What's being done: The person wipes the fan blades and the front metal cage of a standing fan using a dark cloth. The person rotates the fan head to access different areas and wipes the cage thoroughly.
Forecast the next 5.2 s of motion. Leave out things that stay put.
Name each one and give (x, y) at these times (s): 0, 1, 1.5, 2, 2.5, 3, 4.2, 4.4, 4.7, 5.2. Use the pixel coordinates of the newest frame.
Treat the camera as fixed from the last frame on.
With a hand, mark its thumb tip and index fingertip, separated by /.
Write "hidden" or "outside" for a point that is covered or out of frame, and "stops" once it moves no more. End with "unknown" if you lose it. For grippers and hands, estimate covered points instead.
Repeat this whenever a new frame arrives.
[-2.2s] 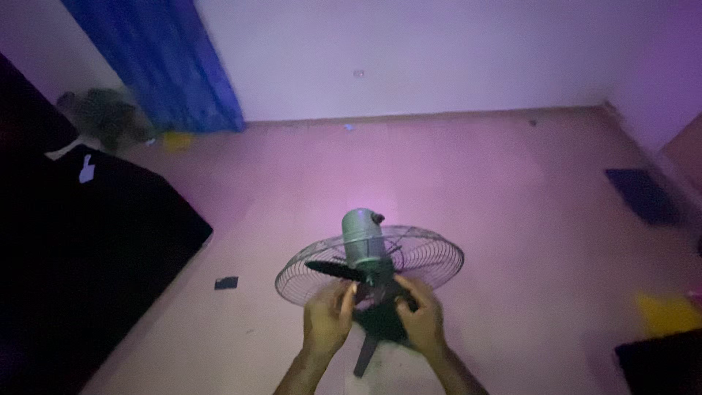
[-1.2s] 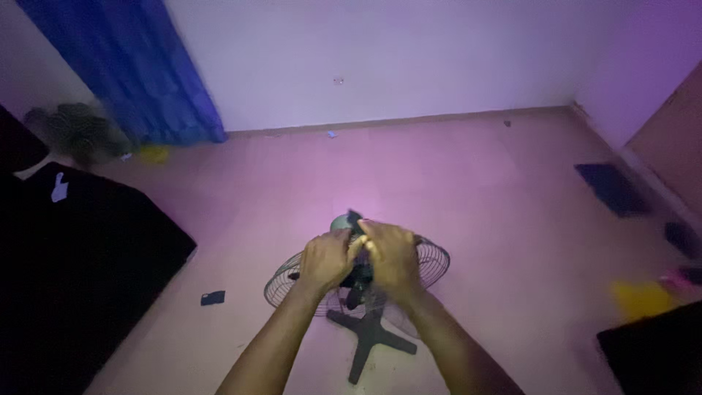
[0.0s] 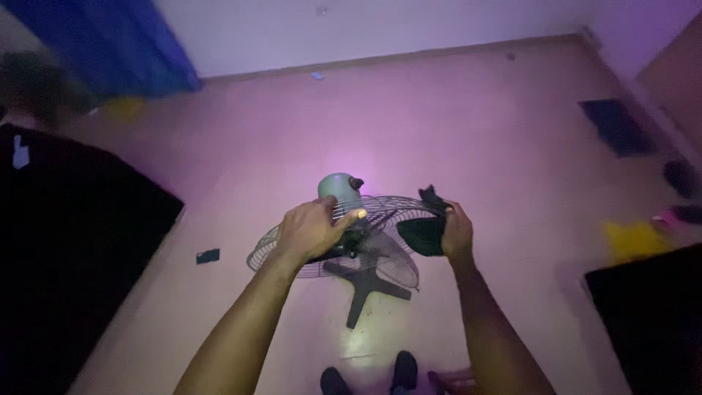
dark cloth: (426, 228) (385, 275) (363, 278) (362, 275) (355, 279) (363, 271) (360, 270) (355, 275) (351, 290) (350, 288)
standing fan with green motor and rear cage: (348, 226) (357, 217) (362, 207) (353, 203) (353, 204) stops
left hand: (357, 214)/(329, 219) (355, 217)/(327, 220) (360, 207)/(336, 214) (366, 204)/(337, 216) (364, 207)/(332, 221) (365, 213)/(337, 223) (369, 208)/(341, 216) (366, 201)/(339, 208) (366, 201)/(336, 199) (370, 205)/(342, 200)
right hand: (452, 207)/(443, 201) (403, 257)/(383, 253) (372, 258)/(355, 263) (378, 251)/(387, 248) (361, 250)/(366, 248) (370, 248)/(371, 247) (373, 246)/(372, 241) (365, 248)/(368, 240) (360, 262)/(356, 257) (359, 259)/(357, 260)

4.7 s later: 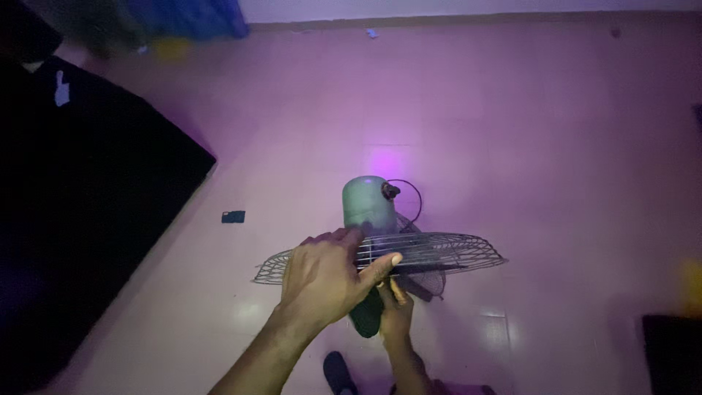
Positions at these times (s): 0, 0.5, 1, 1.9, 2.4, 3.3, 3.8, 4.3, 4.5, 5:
dark cloth: (367, 312) (367, 305) (369, 301) (389, 284) (386, 287) (422, 351) (481, 348) (507, 306) (515, 322) (617, 267)
round wire front fan cage with red badge: (422, 259) (422, 259) (422, 259) (422, 259) (422, 259) (422, 259) (496, 320) (515, 328) (512, 344) (579, 244)
standing fan with green motor and rear cage: (374, 246) (381, 248) (388, 253) (385, 244) (384, 250) (361, 329) (361, 388) outside (326, 391) (334, 339)
left hand: (402, 258)/(363, 233) (407, 261)/(371, 231) (402, 253)/(366, 231) (401, 255)/(364, 236) (405, 258)/(369, 240) (316, 365)/(291, 318) (276, 384)/(260, 340) (270, 393)/(263, 346) (305, 368)/(281, 330) (366, 245)/(343, 230)
right hand: (383, 282)/(380, 273) (383, 275)/(381, 273) (389, 272)/(388, 269) (413, 268)/(424, 264) (385, 277)/(387, 266) (429, 320)/(417, 321) (485, 322)/(475, 326) (527, 299)/(518, 308) (539, 301)/(540, 314) (626, 295)/(624, 302)

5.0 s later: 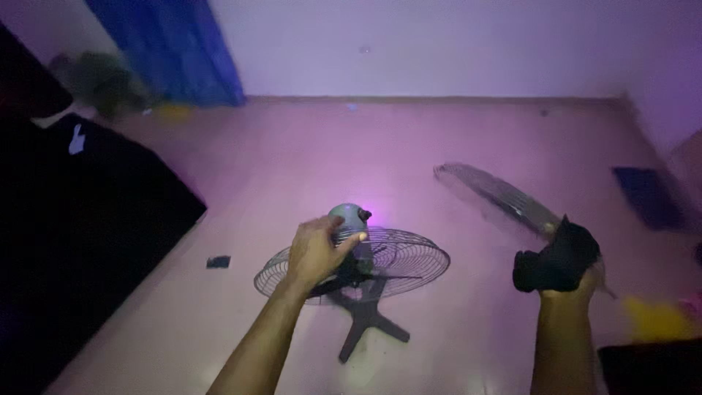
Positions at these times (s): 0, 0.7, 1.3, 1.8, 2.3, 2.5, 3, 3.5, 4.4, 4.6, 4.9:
dark cloth: (559, 260) (490, 339) (450, 332) (400, 213) (353, 197) (329, 204) (337, 201) (362, 173) (364, 185) (377, 214) (380, 224)
round wire front fan cage with red badge: (516, 214) (384, 214) (346, 237) (367, 247) (377, 242) (379, 241) (376, 240) (375, 250) (377, 249) (380, 244) (379, 242)
left hand: (360, 235)/(338, 228) (265, 200)/(295, 206) (247, 244)/(280, 243) (261, 242)/(289, 239) (290, 232)/(278, 230) (295, 233)/(275, 227) (294, 236)/(273, 230) (291, 244)/(273, 236) stops
right hand: (569, 283)/(568, 288) (483, 293)/(474, 292) (442, 308)/(431, 310) (415, 198)/(436, 163) (359, 215)/(349, 183) (335, 224)/(323, 200) (346, 218)/(331, 202) (367, 186)/(354, 169) (372, 199)/(351, 186) (388, 227)/(369, 217) (393, 230)/(370, 216)

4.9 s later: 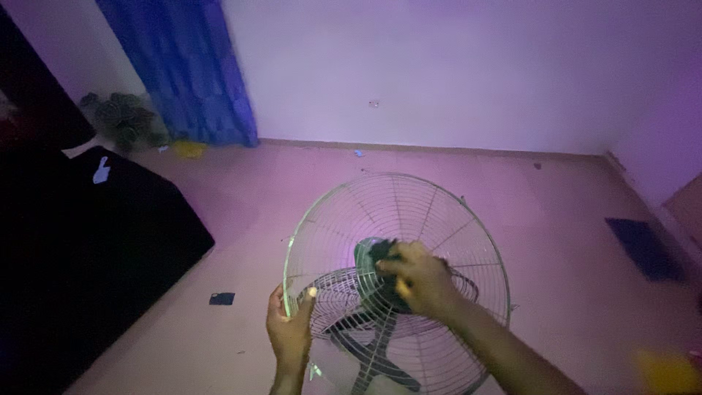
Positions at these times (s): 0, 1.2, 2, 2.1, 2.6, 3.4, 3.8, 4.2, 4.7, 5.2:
dark cloth: (392, 272) (432, 282) (429, 266) (407, 256) (396, 279) (380, 278) (380, 283) (393, 281) (388, 301) (415, 297)
left hand: (309, 292)/(286, 285) (309, 295)/(291, 284) (309, 288)/(301, 298) (311, 290)/(301, 301) (306, 295)/(297, 306) stops
right hand: (403, 279)/(383, 265) (438, 283)/(430, 265) (435, 264)/(425, 250) (402, 272)/(399, 248) (400, 295)/(390, 274) (383, 288)/(375, 262) (388, 288)/(374, 265) (400, 293)/(387, 266) (395, 313)/(382, 288) (420, 297)/(410, 280)

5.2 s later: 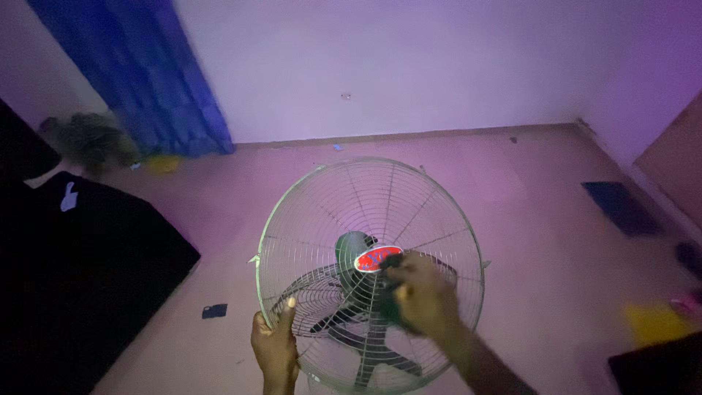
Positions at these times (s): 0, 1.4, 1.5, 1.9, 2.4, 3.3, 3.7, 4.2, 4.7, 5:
dark cloth: (396, 287) (383, 238) (365, 259) (356, 258) (352, 269) (360, 273) (350, 292) (374, 259) (368, 238) (362, 242)
round wire front fan cage with red badge: (370, 272) (369, 274) (367, 272) (370, 275) (380, 277) (374, 275) (375, 273) (371, 275) (376, 276) (384, 286)
left hand: (290, 302)/(282, 313) (288, 299)/(281, 304) (289, 297)/(282, 303) (290, 298)/(282, 302) (293, 299)/(284, 308) (289, 298)/(273, 306) (292, 297)/(283, 311) (291, 298)/(279, 307) (293, 295)/(278, 295) (334, 267)/(281, 230)
right hand: (401, 287)/(389, 272) (386, 247)/(375, 227) (376, 267)/(361, 246) (362, 265)/(349, 245) (363, 271)/(342, 257) (369, 271)/(348, 255) (365, 303)/(344, 282) (378, 268)/(365, 247) (374, 238)/(364, 220) (369, 253)/(357, 230)

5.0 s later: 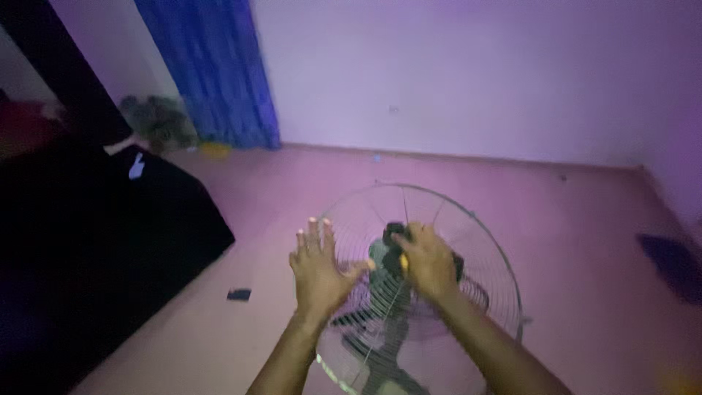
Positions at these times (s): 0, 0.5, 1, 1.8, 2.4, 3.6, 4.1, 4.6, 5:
dark cloth: (398, 248) (407, 238) (415, 236) (420, 237) (403, 247) (393, 233) (388, 231) (375, 235) (352, 231)
round wire front fan cage with red badge: (415, 294) (405, 280) (398, 274) (398, 276) (398, 272) (401, 275) (412, 280) (409, 273) (408, 273)
left hand: (368, 267)/(323, 225) (397, 310)/(375, 243) (401, 311)/(385, 251) (407, 313)/(389, 252) (407, 311)/(385, 257) (408, 312)/(386, 257) (417, 312)/(391, 255) (417, 315)/(390, 264) (416, 311)/(387, 265)
right hand: (403, 260)/(395, 236) (411, 247)/(406, 223) (424, 240)/(417, 217) (429, 237)/(424, 215) (405, 264)/(389, 241) (398, 245)/(386, 220) (392, 243)/(383, 211) (376, 241)/(367, 222) (358, 236)/(339, 220)

